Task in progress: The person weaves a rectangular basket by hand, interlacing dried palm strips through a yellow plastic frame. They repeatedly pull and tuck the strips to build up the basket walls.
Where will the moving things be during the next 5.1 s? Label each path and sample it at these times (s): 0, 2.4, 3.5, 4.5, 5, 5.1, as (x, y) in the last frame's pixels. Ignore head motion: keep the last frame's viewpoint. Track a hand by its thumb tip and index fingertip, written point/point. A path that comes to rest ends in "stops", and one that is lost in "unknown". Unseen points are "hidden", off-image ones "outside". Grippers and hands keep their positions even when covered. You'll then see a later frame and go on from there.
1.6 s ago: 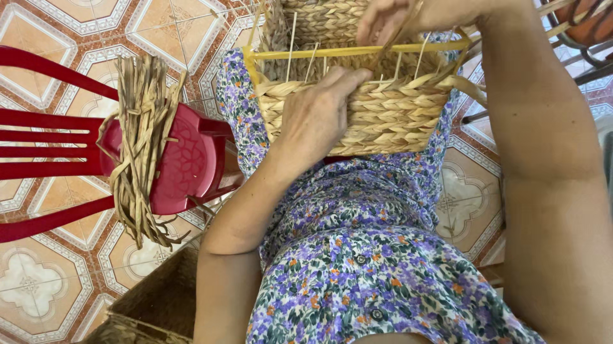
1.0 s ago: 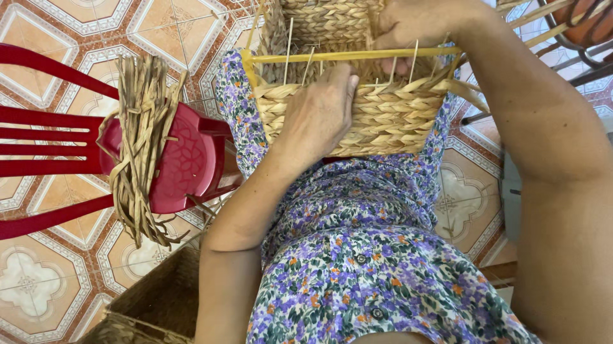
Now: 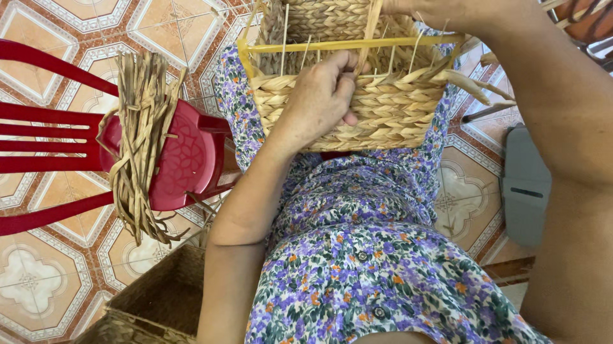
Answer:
short dried palm strip: (370, 31) (376, 56) (367, 121) (369, 39) (373, 33) (374, 34)
left hand: (352, 73)/(364, 71) (363, 71)/(359, 79) (362, 78)/(361, 72) (372, 85)/(372, 66) (369, 68)/(357, 72) (368, 65)/(357, 74)
right hand: (386, 11)/(385, 14) (431, 11)/outside (385, 123)/(373, 111) (374, 10)/(372, 17) (375, 20)/(384, 27) (376, 5)/(385, 10)

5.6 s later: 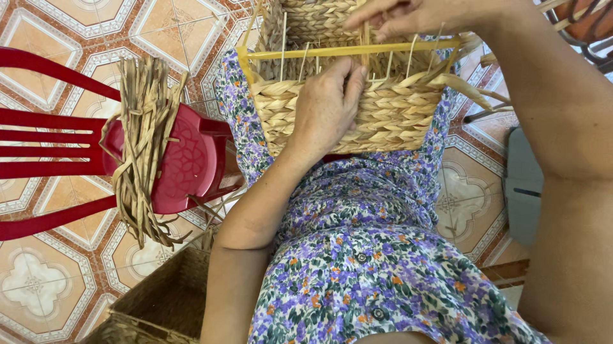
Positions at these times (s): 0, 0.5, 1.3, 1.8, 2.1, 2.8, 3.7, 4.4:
short dried palm strip: (365, 44) (371, 53) (374, 61) (371, 67) (375, 68) (399, 94) (365, 51) (376, 50)
left hand: (365, 69)/(360, 85) (372, 87)/(364, 89) (370, 97)/(361, 76) (369, 78)/(366, 82) (371, 72)/(368, 85) (372, 77)/(375, 75) (368, 83)/(373, 71) (370, 73)/(369, 83)
right hand: (379, 32)/(363, 24) (374, 47)/(365, 51) (374, 75)/(363, 69) (380, 74)/(378, 77) (424, 14)/(421, 2) (452, 106)/(463, 101) unknown

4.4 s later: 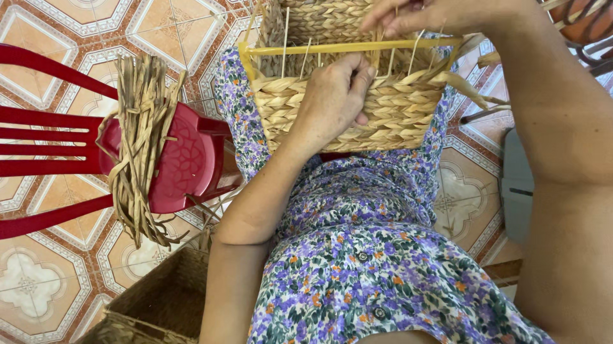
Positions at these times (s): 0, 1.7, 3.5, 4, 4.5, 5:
short dried palm strip: (376, 48) (381, 61) (376, 48) (380, 53) (367, 44) (372, 61)
left hand: (371, 70)/(370, 81) (373, 68)/(371, 84) (382, 87)/(379, 69) (381, 83)/(370, 74) (376, 78)/(362, 71) (370, 80)/(364, 73)
right hand: (386, 30)/(377, 28) (419, 60)/(421, 52) (387, 20)/(373, 25) (385, 48)/(389, 51) (381, 29)/(376, 30) (372, 51)/(365, 50)

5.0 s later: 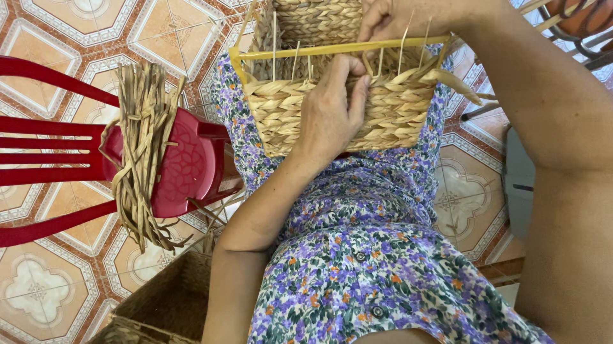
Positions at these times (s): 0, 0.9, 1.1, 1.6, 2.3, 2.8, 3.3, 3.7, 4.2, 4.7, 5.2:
short dried palm strip: (367, 61) (370, 64) (372, 63) (373, 66) (378, 72) (382, 74) (389, 87) (383, 96) (382, 51) (383, 68) (381, 72)
left hand: (364, 79)/(357, 72) (366, 100)/(378, 80) (369, 103)/(382, 82) (373, 102)/(374, 86) (371, 85)/(374, 65) (369, 82)/(378, 64) (371, 82)/(378, 68) (372, 84)/(380, 75) (374, 92)/(375, 68) (376, 77)/(370, 72) (373, 88)/(371, 73)
right hand: (366, 51)/(360, 51) (377, 50)/(370, 55) (377, 55)/(370, 59) (378, 74)/(375, 72) (393, 96)/(390, 87) (383, 91)/(388, 88) (397, 111)/(400, 112) (391, 124)/(394, 124) (393, 23)/(398, 27) (403, 80)/(407, 70) (387, 74)/(397, 67)

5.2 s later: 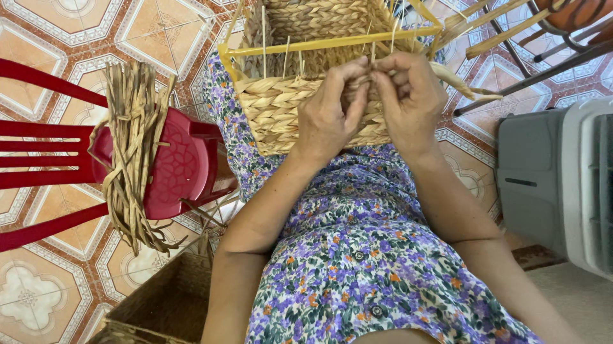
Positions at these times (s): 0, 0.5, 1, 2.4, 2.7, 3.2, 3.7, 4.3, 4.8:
short dried palm strip: (371, 67) (374, 50) (378, 60) (384, 69) hidden hidden hidden hidden hidden
wide pale palm strip: (452, 79) (452, 79) (452, 79) (408, 66) (411, 74) (415, 74) (418, 74) (443, 69) (444, 70)
left hand: (364, 83)/(360, 68) (368, 71)/(373, 56) (368, 71)/(377, 64) (372, 83)/(373, 69) (356, 179)/(368, 156) (289, 264)/(300, 281) (290, 251)/(308, 267) (374, 123)/(388, 111) (404, 85)/(423, 57)
right hand: (377, 69)/(387, 61) (396, 67)/(404, 54) (388, 62)/(407, 45) (402, 71)/(413, 80) (405, 76)/(417, 84) (406, 80)/(418, 87) (407, 81)/(419, 88) (457, 70)/(459, 72) (454, 56)/(461, 27)

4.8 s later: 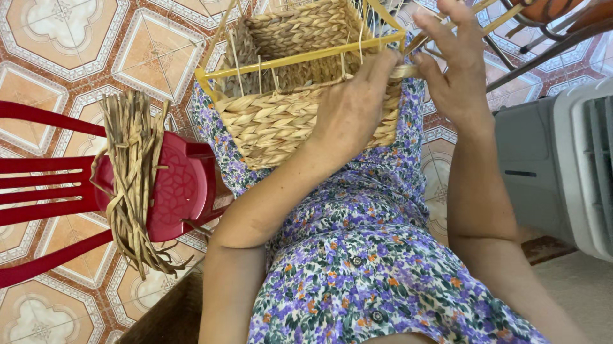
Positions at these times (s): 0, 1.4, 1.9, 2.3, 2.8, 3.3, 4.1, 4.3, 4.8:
woven basket with yellow frame: (306, 84) (292, 82) (331, 74) (327, 68) (322, 80) (317, 80) (317, 81) (323, 81) (321, 77)
wide pale palm strip: (406, 72) (399, 1) (274, 8) (250, 69) (259, 90) (182, 50) (251, 28) (241, 82) (257, 94)
thin brown palm strip: (421, 40) (438, 45) (281, 149) stops
left hand: (377, 88)/(391, 60) (391, 48)/(383, 41) (207, 49)/(176, 48) (203, 86)/(203, 71) (220, 108)/(212, 101) (208, 91)/(211, 89) (223, 92)/(219, 86) (229, 100)/(229, 85) (217, 87)/(218, 77)
right hand: (422, 56)/(424, 28) (417, 69)/(417, 62) (464, 26)/(454, 12) (421, 83)/(441, 61) (409, 99)/(429, 77) (275, 100)/(262, 95) (221, 93)/(217, 87) (248, 93)/(242, 69) (290, 93)/(300, 85)

